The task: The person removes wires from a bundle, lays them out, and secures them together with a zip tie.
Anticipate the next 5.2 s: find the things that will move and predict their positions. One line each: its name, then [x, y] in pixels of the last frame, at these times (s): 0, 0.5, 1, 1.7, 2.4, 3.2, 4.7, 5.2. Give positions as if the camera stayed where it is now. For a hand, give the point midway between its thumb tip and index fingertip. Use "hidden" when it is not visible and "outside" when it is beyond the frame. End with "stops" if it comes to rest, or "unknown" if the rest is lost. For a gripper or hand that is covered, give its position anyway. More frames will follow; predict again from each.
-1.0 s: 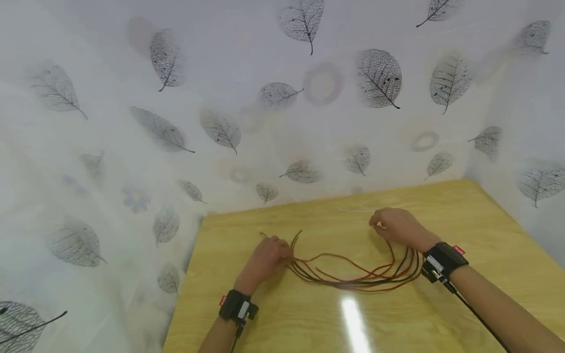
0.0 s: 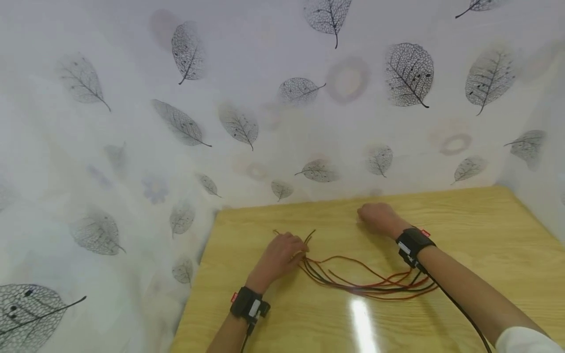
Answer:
bundle of red and black wires: [366, 289] [366, 289] [366, 289] [366, 289] [370, 289] [368, 278] [361, 266] [362, 266]
white zip tie: hidden [356, 233] [332, 246] [320, 249] [326, 262] [316, 251] [341, 272] [344, 270]
left hand: [305, 254] [324, 247] [331, 249] [323, 253] [328, 268] [318, 255] [342, 276] [344, 276]
right hand: [363, 221] [350, 231] [339, 249] [346, 260] [345, 273] [357, 272] [355, 267] [356, 240]

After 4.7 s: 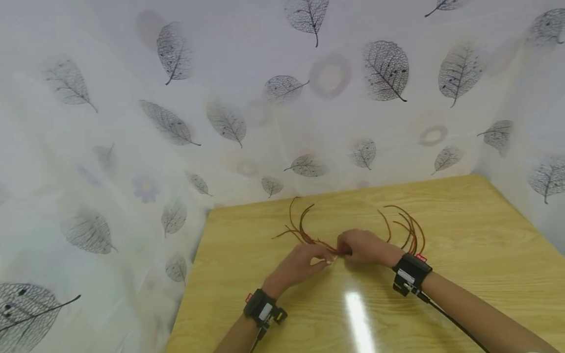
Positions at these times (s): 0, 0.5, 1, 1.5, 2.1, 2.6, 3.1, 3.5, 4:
white zip tie: [329, 261] [333, 259] [334, 254] [336, 251] [336, 251] [334, 252] [333, 250] [339, 252] [339, 246]
left hand: [331, 265] [332, 265] [335, 259] [339, 248] [338, 248] [336, 246] [336, 240] [337, 243] [339, 246]
right hand: [343, 256] [344, 231] [342, 232] [338, 241] [335, 245] [333, 243] [333, 242] [333, 240] [336, 232]

